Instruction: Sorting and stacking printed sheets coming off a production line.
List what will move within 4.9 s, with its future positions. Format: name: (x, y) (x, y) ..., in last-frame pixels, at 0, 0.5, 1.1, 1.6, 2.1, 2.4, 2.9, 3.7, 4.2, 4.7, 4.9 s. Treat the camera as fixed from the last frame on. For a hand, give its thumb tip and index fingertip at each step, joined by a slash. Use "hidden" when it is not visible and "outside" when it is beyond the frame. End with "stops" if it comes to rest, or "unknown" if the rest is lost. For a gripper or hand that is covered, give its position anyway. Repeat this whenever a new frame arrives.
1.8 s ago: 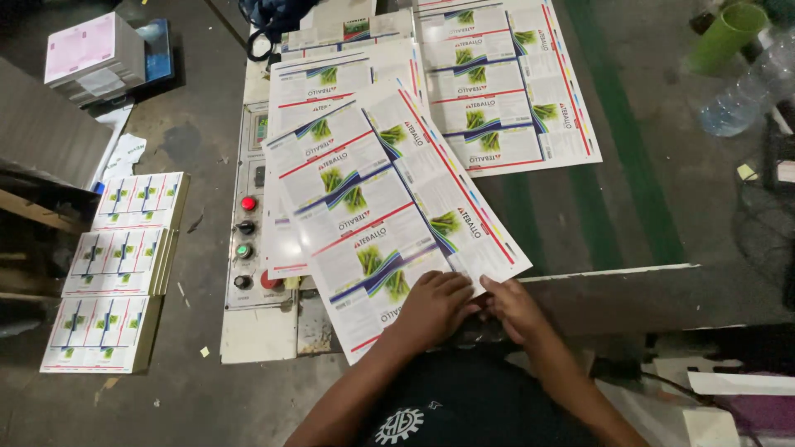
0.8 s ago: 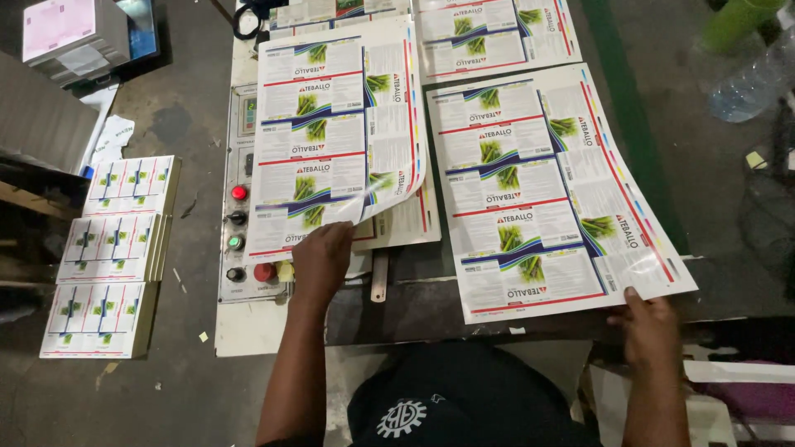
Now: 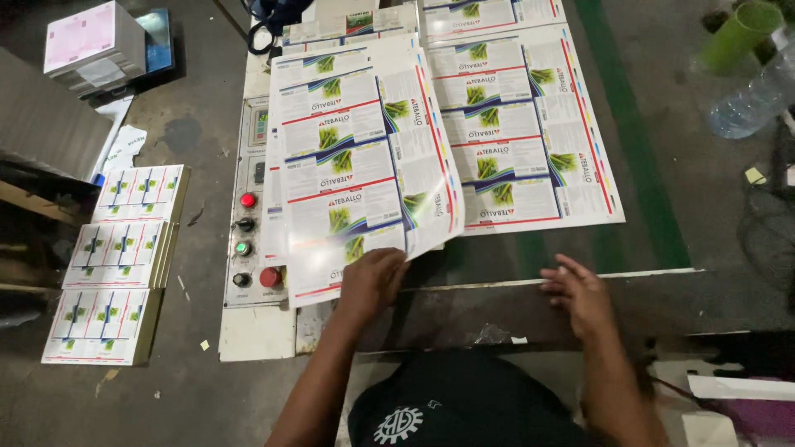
printed label sheet: (363, 171) (440, 197) (549, 203) (547, 201) (528, 158) (478, 41) (478, 41) (478, 41) (478, 41) (478, 41) hidden
printed label sheet: (333, 60) (333, 60) (333, 60) (345, 140) (360, 166) (391, 191) (452, 205) (554, 205) (534, 178) (512, 126) (512, 126)
printed label sheet: hidden hidden hidden hidden (332, 69) (332, 69) (332, 69) (341, 135) (351, 167) (358, 178) (387, 196)
left hand: (402, 264)/(399, 256) (438, 270)/(434, 259) (381, 253)/(370, 226) (351, 221)/(348, 218) (388, 249)/(384, 247) (444, 286)/(443, 279) (436, 268)/(434, 258) (354, 214)/(354, 209) (389, 249)/(388, 244) (417, 276)/(419, 266) (466, 289)/(463, 282)
right hand: (564, 269)/(561, 257) (528, 276)/(522, 271) (627, 294)/(628, 285) (617, 297)/(617, 287) (588, 243)/(584, 238) (546, 277)/(540, 263) (553, 282)/(546, 279) (642, 300)/(644, 287) (606, 271)/(605, 262) (583, 270)/(581, 257) (508, 294)/(501, 276)

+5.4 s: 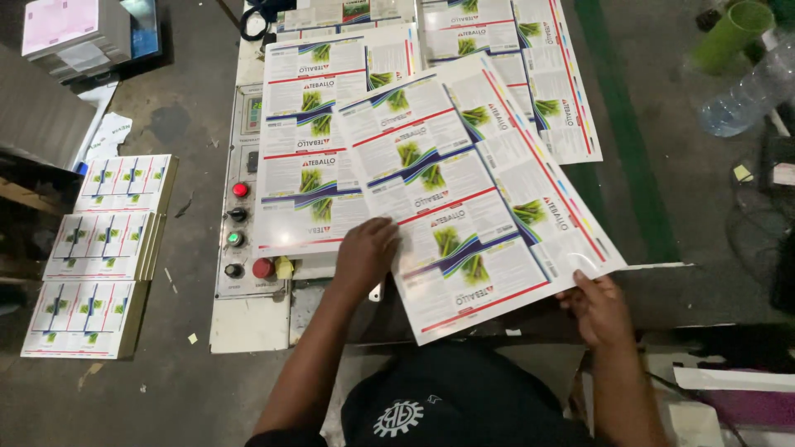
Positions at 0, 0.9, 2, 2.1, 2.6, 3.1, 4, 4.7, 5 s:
printed label sheet: (470, 196) (548, 200) (498, 122) stops
printed label sheet: (317, 149) (341, 139) (404, 202) (410, 208) (471, 230) (529, 307) (494, 159) stops
printed label sheet: hidden hidden (323, 71) (323, 71) (323, 71) (323, 71) (333, 180) (326, 224) (413, 276)
left hand: (397, 243)/(395, 229) (368, 214)/(365, 212) (474, 299)/(472, 286) (478, 309)/(473, 293) (366, 251)/(367, 235) (366, 256)/(348, 230) (355, 262)/(343, 264) (355, 280)/(359, 269) (447, 348)/(455, 327)
right hand: (578, 274)/(574, 266) (632, 300)/(629, 292) (480, 299)/(470, 291) (482, 292)/(468, 288) (558, 296)/(554, 288) (615, 336)/(611, 325) (586, 268)/(587, 251) (471, 297)/(462, 278) (473, 305)/(465, 291)

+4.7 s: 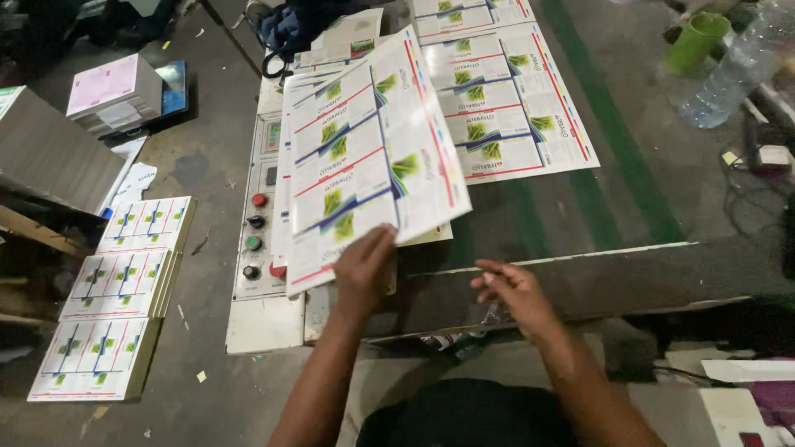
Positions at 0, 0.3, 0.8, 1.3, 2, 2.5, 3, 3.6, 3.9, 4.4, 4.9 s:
printed label sheet: (370, 161) (442, 195) (566, 208) (548, 189) (514, 61) (514, 61) (514, 61) (514, 61) (514, 61) (514, 61) hidden
printed label sheet: hidden (319, 140) (319, 140) (363, 162) (443, 206) (544, 212) (581, 228) (553, 190) (505, 68) stops
printed label sheet: hidden hidden hidden hidden (365, 133) (365, 133) (379, 149) (399, 171) (398, 181) (464, 213) (540, 230)
left hand: (387, 244)/(391, 230) (473, 312)/(479, 290) (395, 266)/(383, 238) (368, 251)/(365, 246) (476, 321)/(477, 306) (418, 252)/(402, 221) (379, 239)/(378, 235) (399, 255)/(395, 258) (410, 273)/(409, 264) (496, 320)/(493, 296) (403, 256)/(374, 221)
right hand: (491, 276)/(481, 262) (494, 285)/(485, 276) (643, 303)/(647, 287) (599, 265)/(598, 258) (513, 302)/(507, 284) (616, 305)/(623, 287) (659, 319)/(666, 304) (619, 264)/(622, 251) (614, 253)/(614, 246) (527, 301)/(524, 286) (639, 302)/(644, 285)

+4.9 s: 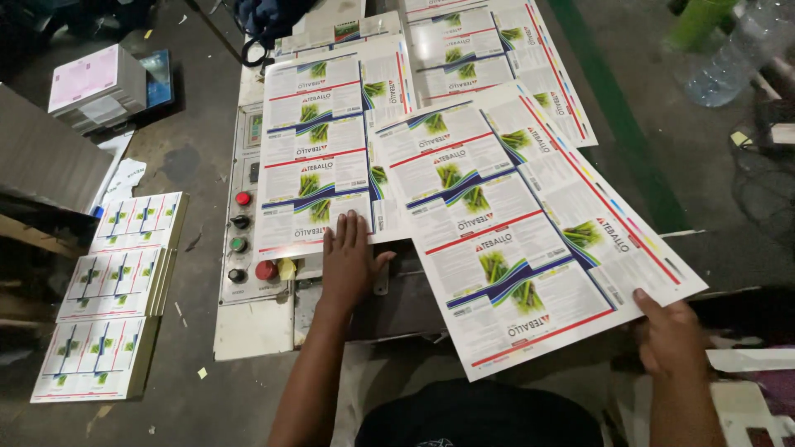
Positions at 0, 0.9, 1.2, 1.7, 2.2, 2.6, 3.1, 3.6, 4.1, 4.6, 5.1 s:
printed label sheet: (528, 226) (548, 206) (531, 174) (481, 41) (481, 41) (481, 41) (481, 41) (481, 41) (481, 41) hidden hidden
printed label sheet: (333, 147) (351, 171) (354, 176) (394, 209) (471, 215) (554, 216) (564, 215) (534, 180) (475, 11) stops
printed label sheet: hidden (322, 72) (322, 72) (322, 72) (322, 72) (322, 72) (338, 143) (347, 175) (375, 206) (452, 225) (552, 216)
left hand: (390, 251)/(358, 217) (375, 253)/(374, 246) (384, 260)/(381, 253) (456, 297)/(454, 284) (402, 250)/(401, 231) (386, 252)/(352, 217) (340, 218)/(341, 218) (367, 259)/(364, 252) (413, 283)/(412, 271) (462, 287)/(458, 270) (383, 250)/(352, 218)
right hand: (635, 291)/(639, 272) (634, 296)/(641, 279) (610, 241)/(615, 231) (523, 297)/(516, 279) (579, 287)/(574, 282) (649, 301)/(648, 289) (655, 316)/(652, 303) (613, 260)/(611, 250) (574, 271)/(570, 256) (558, 291)/(550, 282) (645, 307)/(643, 291)

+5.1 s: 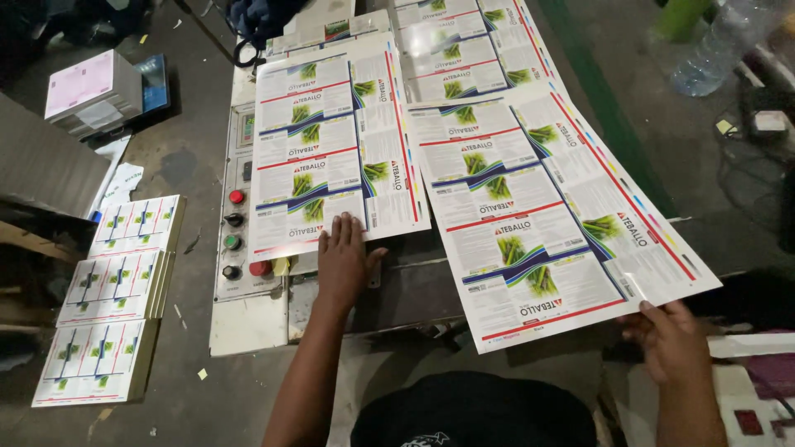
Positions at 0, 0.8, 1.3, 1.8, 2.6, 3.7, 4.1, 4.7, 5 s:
printed label sheet: (549, 214) (540, 192) outside outside outside outside outside hidden hidden
printed label sheet: (335, 147) (344, 161) (350, 214) (427, 217) (559, 220) outside stops
printed label sheet: hidden hidden (306, 94) (306, 94) (340, 143) (338, 173) (382, 154) (465, 154) (496, 158)
left hand: (383, 249)/(352, 217) (367, 238)/(366, 235) (410, 284)/(409, 274) (478, 308)/(476, 289) (361, 236)/(363, 226) (380, 252)/(376, 244) (472, 284)/(471, 270) (403, 236)/(401, 222) (392, 243)/(368, 209)
right hand: (645, 304)/(643, 289) (610, 280)/(607, 273) (578, 285)/(576, 268) (527, 295)/(518, 291) (652, 321)/(652, 307) (607, 235)/(607, 225) (515, 293)/(507, 277) (576, 270)/(570, 264) (614, 270)/(613, 262)

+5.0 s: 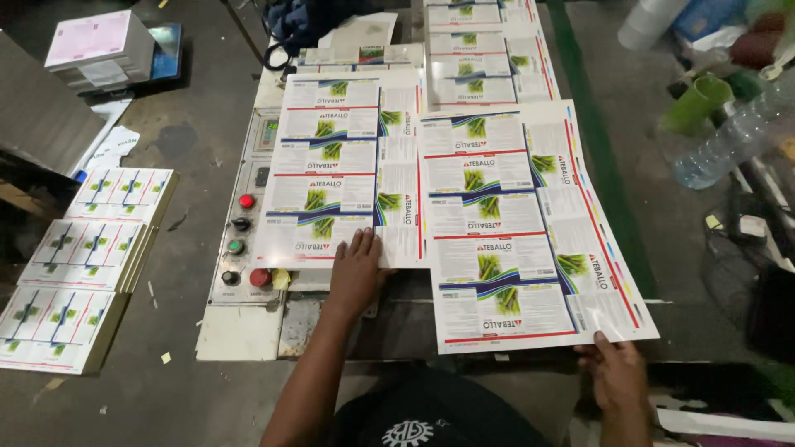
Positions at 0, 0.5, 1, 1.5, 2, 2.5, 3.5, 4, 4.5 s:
printed label sheet: (528, 226) (526, 238) (511, 199) (497, 29) stops
printed label sheet: (345, 168) (347, 168) (341, 173) (399, 196) (501, 219) (579, 222) (539, 124) stops
printed label sheet: hidden hidden hidden (377, 161) (377, 161) (377, 161) (373, 165) (436, 229) (529, 241)
left hand: (393, 274)/(375, 236) (365, 248)/(366, 245) (361, 250)/(360, 246) (441, 298)/(443, 286) (429, 276)/(428, 267) (395, 274)/(387, 242) (401, 249)/(399, 247) (495, 328)/(493, 312) (394, 266)/(381, 231)
right hand: (598, 334)/(598, 326) (598, 337)/(597, 329) (575, 280)/(574, 274) (513, 315)/(508, 299) (556, 314)/(550, 310) (624, 333)/(623, 324) (590, 288)/(589, 278) (506, 325)/(498, 310) (594, 325)/(594, 313)

